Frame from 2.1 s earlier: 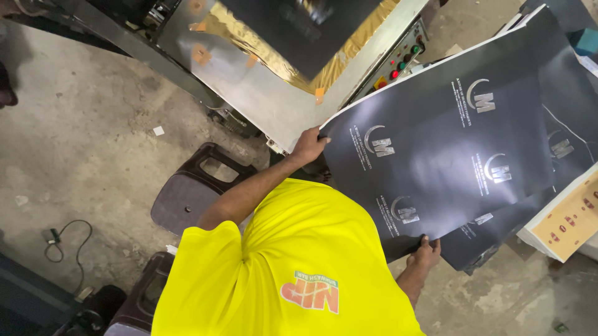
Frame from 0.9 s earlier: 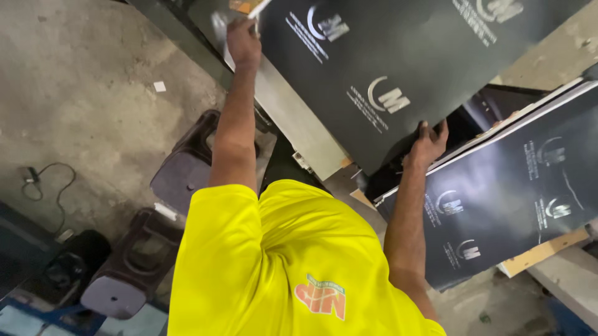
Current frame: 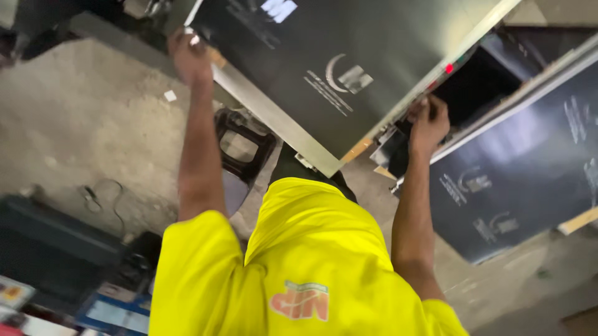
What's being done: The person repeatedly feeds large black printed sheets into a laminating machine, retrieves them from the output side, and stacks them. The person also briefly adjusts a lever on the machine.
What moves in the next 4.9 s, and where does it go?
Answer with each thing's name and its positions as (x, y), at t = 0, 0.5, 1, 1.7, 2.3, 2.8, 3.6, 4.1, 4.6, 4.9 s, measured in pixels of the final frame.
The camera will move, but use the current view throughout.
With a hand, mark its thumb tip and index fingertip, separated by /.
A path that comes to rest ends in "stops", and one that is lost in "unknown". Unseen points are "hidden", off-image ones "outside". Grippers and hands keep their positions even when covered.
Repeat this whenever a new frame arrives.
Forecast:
black printed sheet: (360, 28) (371, 44) (371, 44) (371, 44) hidden hidden hidden hidden hidden hidden
black printed sheet: (533, 168) (533, 168) (533, 168) (533, 168) (533, 168) (500, 189) (453, 97) outside outside outside
left hand: (198, 43)/(197, 36) (264, 188)/(265, 189) (265, 193)/(266, 191) (277, 189)/(274, 189) (357, 161)/(356, 148) (389, 180)/(387, 164) (309, 90)/(307, 51) outside outside (234, 7)/(238, 2)
right hand: (425, 101)/(426, 98) (428, 57)/(447, 37) (420, 43)/(441, 30) (472, 234)/(469, 226) (462, 226)/(476, 230) (434, 215)/(447, 218) (460, 207)/(466, 193) (358, 70)/(382, 57) (343, 50)/(353, 36) (416, 130)/(440, 125)

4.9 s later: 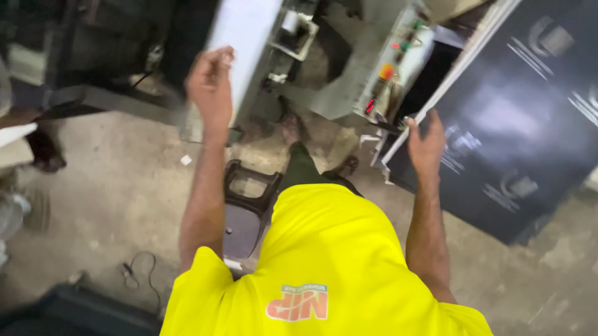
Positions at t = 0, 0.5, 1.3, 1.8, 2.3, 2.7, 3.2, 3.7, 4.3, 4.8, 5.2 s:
black printed sheet: (519, 121) (513, 142) (446, 67) (304, 9) (261, 18) (147, 33) hidden hidden hidden hidden hidden
black printed sheet: hidden hidden (509, 117) (509, 117) (509, 117) (509, 117) (516, 112) (523, 119) (369, 23) outside outside
left hand: (225, 63)/(228, 59) (391, 176)/(383, 149) (315, 98)/(308, 66) (179, 75)/(177, 64) (159, 70)/(154, 65) (185, 54)/(188, 46) (383, 168)/(376, 143) (410, 168)/(403, 149) (209, 53)/(206, 37) (158, 55)/(153, 44) (139, 26)/(132, 17)
right hand: (410, 122)/(433, 112) (448, 188)/(470, 193) (468, 189)/(472, 174) (343, 91)/(365, 78) (310, 86)/(319, 79) (390, 117)/(410, 110) (427, 164)/(447, 166) (459, 183)/(476, 179) (433, 120)/(433, 106) (332, 56)/(346, 42) (245, 58)/(238, 16)

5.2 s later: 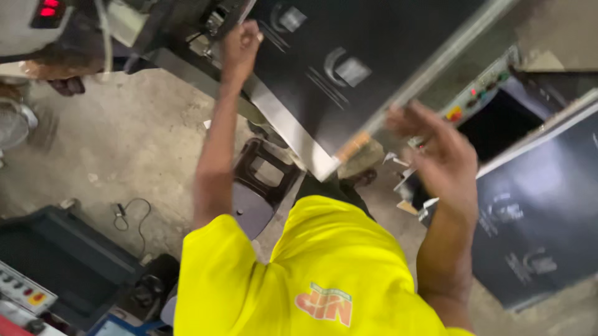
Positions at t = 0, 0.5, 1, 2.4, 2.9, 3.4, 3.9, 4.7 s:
black printed sheet: (547, 215) (547, 215) (563, 233) (383, 50) (294, 49) hidden hidden hidden
black printed sheet: hidden hidden hidden (552, 213) (552, 213) (582, 228) outside (446, 25)
left hand: (260, 35)/(255, 24) (413, 171)/(411, 153) (445, 231)/(442, 211) (234, 63)/(234, 53) (291, 90)/(297, 80) (429, 214)/(428, 189) (489, 237)/(495, 217) (259, 46)/(260, 35)
right hand: (403, 149)/(413, 110) (520, 244)/(541, 245) (485, 268)/(496, 272) (406, 130)/(421, 120) (428, 154)/(439, 142) (477, 246)/(498, 257) (537, 306)/(554, 316) (460, 143)/(488, 137)

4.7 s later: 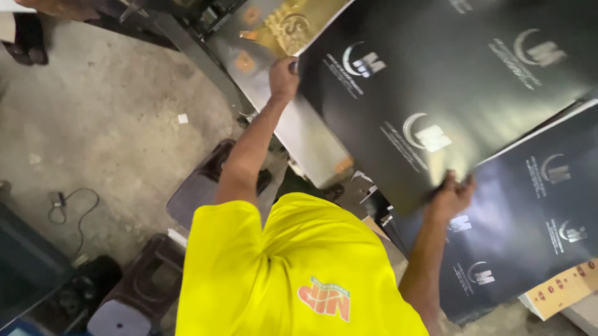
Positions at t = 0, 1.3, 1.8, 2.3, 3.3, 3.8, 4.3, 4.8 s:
black printed sheet: (519, 219) (519, 219) (525, 247) (524, 158) (384, 48) (290, 6) hidden hidden
black printed sheet: hidden hidden hidden (515, 225) (515, 225) (515, 225) (518, 220) (535, 203)
left hand: (293, 67)/(296, 58) (414, 201)/(414, 182) (448, 241)/(451, 228) (443, 146)/(460, 127) (247, 41)/(246, 35) (378, 83)/(384, 77) (417, 217)/(421, 190) (507, 186)/(530, 162)
right hand: (453, 172)/(473, 170) (464, 275)/(476, 286) (472, 298)/(482, 307) (489, 272)/(484, 260) (399, 115)/(405, 112) (461, 199)/(477, 204) (450, 243)/(460, 254) (485, 292)/(482, 285)

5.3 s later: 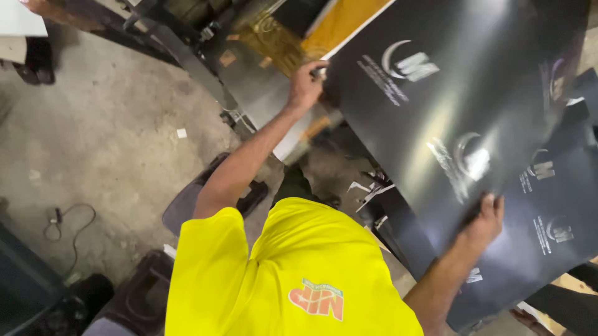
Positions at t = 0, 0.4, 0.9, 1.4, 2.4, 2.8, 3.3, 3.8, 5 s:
black printed sheet: (467, 103) (411, 67) (372, 50) hidden hidden hidden hidden hidden hidden
black printed sheet: (533, 229) (533, 229) (533, 229) (533, 229) (532, 146) (472, 84) (387, 46) (336, 13) hidden
black printed sheet: hidden hidden hidden hidden (517, 230) (517, 230) (517, 230) (517, 230) (526, 205)
left hand: (321, 74)/(328, 63) (269, 51)/(272, 42) (280, 35)/(278, 28) (400, 158)/(401, 136) (454, 120)/(474, 82) (317, 49)/(321, 34) (254, 41)/(256, 30) outside (474, 187)/(482, 170)
right hand: (484, 197)/(492, 188) (411, 130)/(426, 124) (404, 115)/(414, 109) (454, 246)/(470, 256) (485, 262)/(480, 250) (479, 175)/(492, 171) (399, 113)/(408, 110) (422, 100)/(423, 96) (486, 288)/(494, 300)

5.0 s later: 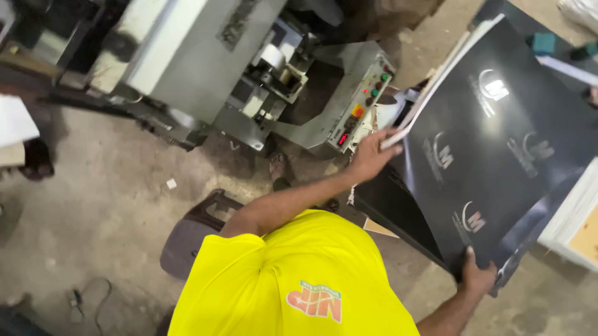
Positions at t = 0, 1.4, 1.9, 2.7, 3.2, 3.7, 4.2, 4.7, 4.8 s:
black printed sheet: (486, 149) (261, 36) hidden hidden hidden hidden hidden hidden hidden
black printed sheet: (392, 205) (392, 205) (392, 205) (469, 121) (344, 16) (279, 17) (237, 18) hidden hidden
left hand: (399, 149)/(400, 132) (179, 57)/(177, 53) (322, 115)/(323, 109) (389, 121)/(391, 99) (222, 47)/(219, 30) (170, 61)/(168, 51) (164, 20)/(160, 13) (343, 124)/(340, 112) (360, 163)/(354, 144)
right hand: (467, 240)/(482, 250) (302, 81)/(310, 77) (403, 174)/(421, 184) (458, 221)/(476, 233) (408, 126)/(407, 117) (315, 78)/(326, 71) (301, 64)/(308, 59) (417, 174)/(438, 179) (417, 181)/(438, 187)

